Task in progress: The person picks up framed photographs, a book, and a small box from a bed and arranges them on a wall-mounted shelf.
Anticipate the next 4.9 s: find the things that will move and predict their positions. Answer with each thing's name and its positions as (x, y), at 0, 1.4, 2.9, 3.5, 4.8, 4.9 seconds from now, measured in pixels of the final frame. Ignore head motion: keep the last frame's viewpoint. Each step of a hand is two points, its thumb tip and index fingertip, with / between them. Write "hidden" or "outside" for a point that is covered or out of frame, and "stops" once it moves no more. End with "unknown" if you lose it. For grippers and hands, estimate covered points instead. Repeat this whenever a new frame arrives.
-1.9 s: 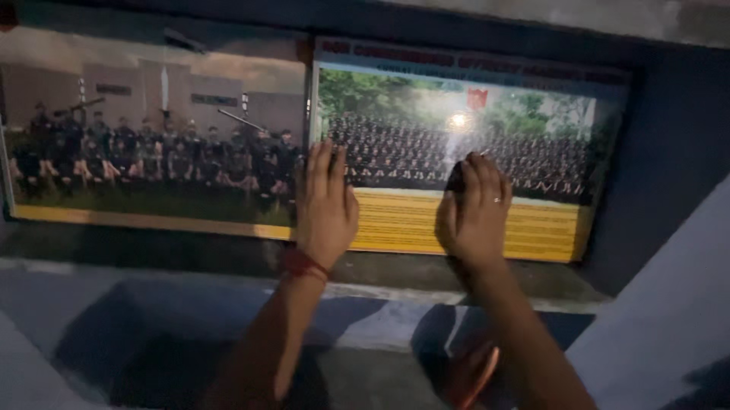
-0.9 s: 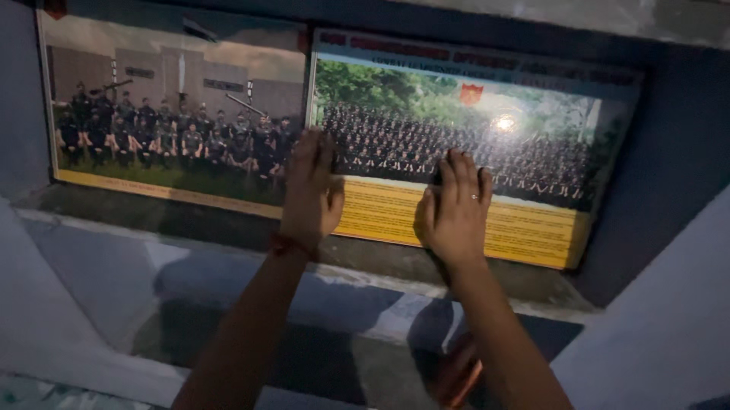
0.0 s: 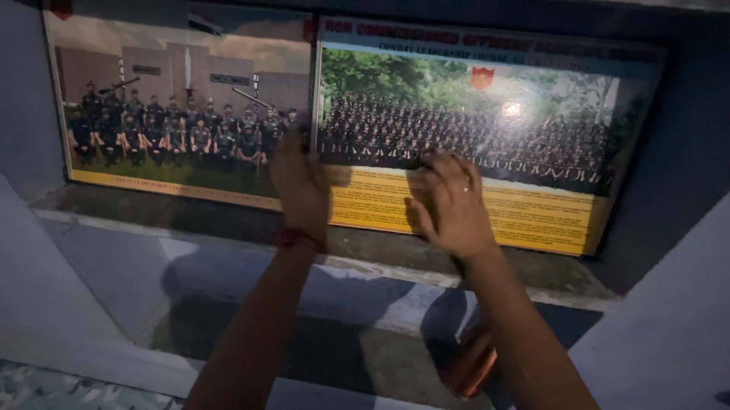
left hand: (315, 157)/(300, 125) (295, 149)/(239, 134) (327, 180)/(322, 133) (320, 174)/(316, 133) stops
right hand: (415, 200)/(425, 167) (394, 224)/(380, 195) (416, 182)/(428, 149) (422, 179)/(435, 142) (431, 183)/(440, 151) (429, 185)/(435, 154)

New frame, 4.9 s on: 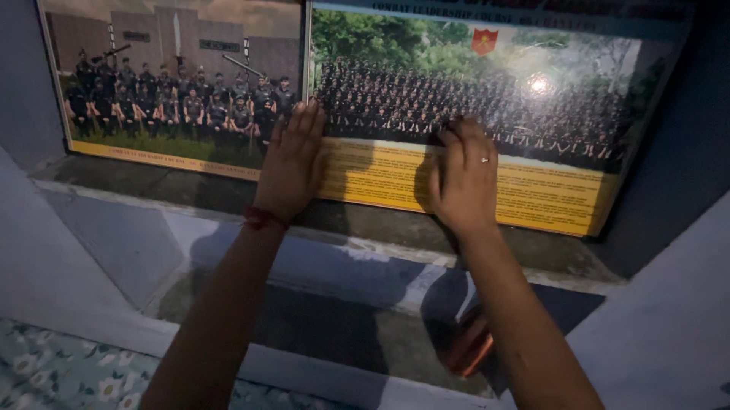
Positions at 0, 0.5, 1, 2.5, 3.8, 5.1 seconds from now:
left hand: (322, 150)/(318, 112) (307, 142)/(303, 108) (319, 144)/(301, 98) (325, 112)/(305, 82) (346, 134)/(307, 89) (326, 131)/(303, 92)
right hand: (438, 163)/(446, 129) (436, 163)/(444, 128) (420, 175)/(421, 141) (474, 141)/(507, 110) (446, 144)/(467, 109) (449, 147)/(460, 122)

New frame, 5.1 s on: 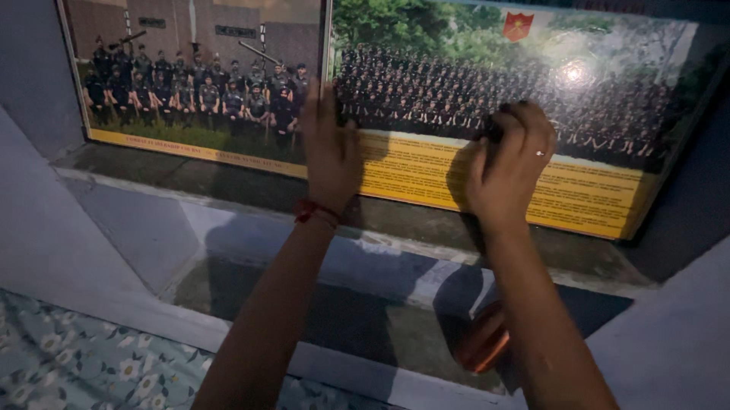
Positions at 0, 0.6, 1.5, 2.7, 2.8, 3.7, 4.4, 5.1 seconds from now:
left hand: (350, 122)/(327, 80) (340, 120)/(317, 81) (356, 123)/(332, 82) (360, 133)/(350, 93) (358, 133)/(348, 92) (355, 128)/(335, 85) (346, 128)/(335, 80) (342, 131)/(324, 82)
right hand: (481, 142)/(496, 115) (487, 140)/(504, 108) (475, 139)/(496, 100) (445, 156)/(453, 113) (440, 161)/(441, 120) (430, 161)/(430, 121) (447, 151)/(447, 108) (442, 160)/(443, 115)

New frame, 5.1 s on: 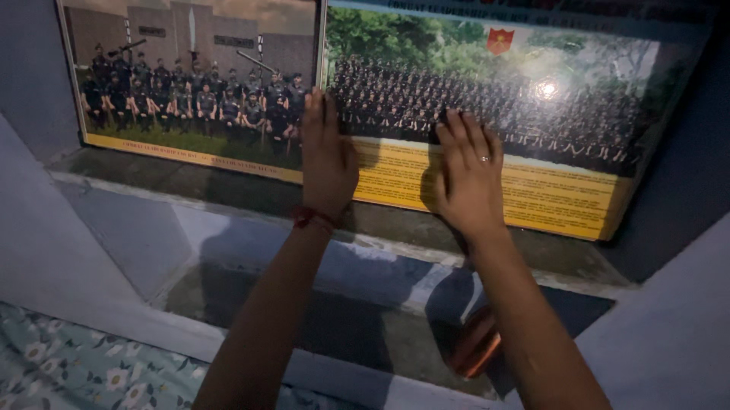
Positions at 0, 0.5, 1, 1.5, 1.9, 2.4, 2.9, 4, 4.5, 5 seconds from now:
left hand: (344, 141)/(326, 94) (355, 137)/(332, 95) (352, 133)/(320, 94) (348, 135)/(327, 99) (342, 147)/(332, 105) (269, 251)/(257, 212) outside/(105, 406) outside outside outside
right hand: (443, 170)/(444, 126) (444, 169)/(442, 128) (430, 176)/(420, 143) (429, 178)/(419, 143) (428, 178)/(423, 142) (317, 251)/(302, 228) (183, 392)/(170, 373) outside outside outside

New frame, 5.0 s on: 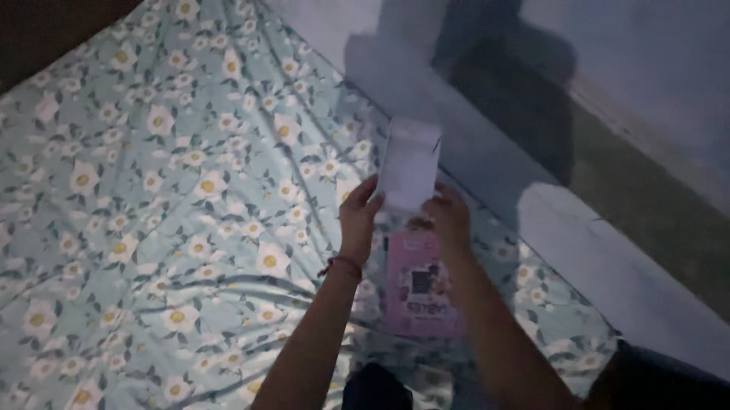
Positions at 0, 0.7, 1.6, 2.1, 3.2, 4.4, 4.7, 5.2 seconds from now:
small white box: (409, 166) (463, 107) (464, 70) stops
stack of thin books with pink cover: (425, 282) (425, 282) (425, 282) (425, 282) (425, 282) (420, 269) stops
left hand: (379, 196)/(375, 177) (435, 139)/(424, 116) (447, 126)/(428, 108) (443, 140)/(427, 121) (415, 225)/(405, 209) (397, 281)/(390, 280) (390, 283)/(383, 273) (376, 276)/(372, 271)
right hand: (425, 204)/(426, 186) (472, 131)/(470, 134) (451, 127)/(454, 121) (455, 128)/(455, 120) (424, 228)/(423, 224) (438, 291)/(444, 289) (438, 291)/(444, 283) (434, 278)/(435, 282)

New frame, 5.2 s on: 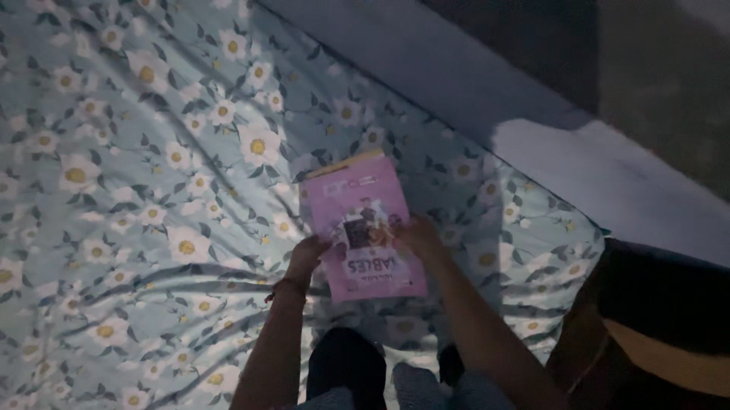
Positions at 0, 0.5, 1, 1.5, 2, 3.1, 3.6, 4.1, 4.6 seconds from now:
stack of thin books with pink cover: (365, 228) (339, 208) (290, 188) (278, 197) (345, 190) (547, 81) (561, 34) (555, 35) (530, 28)
left hand: (326, 243)/(323, 236) (304, 222)/(314, 220) (235, 209)/(239, 201) (206, 211)/(183, 180) (260, 177)/(258, 147) (444, 3)/outside outside outside (454, 6)/outside
right hand: (392, 230)/(396, 232) (383, 210)/(383, 204) (347, 191)/(352, 165) (347, 169)/(349, 159) (415, 176)/(416, 161) (620, 102)/(627, 79) (607, 72)/(612, 67) (576, 73)/(580, 72) (564, 98)/(558, 99)

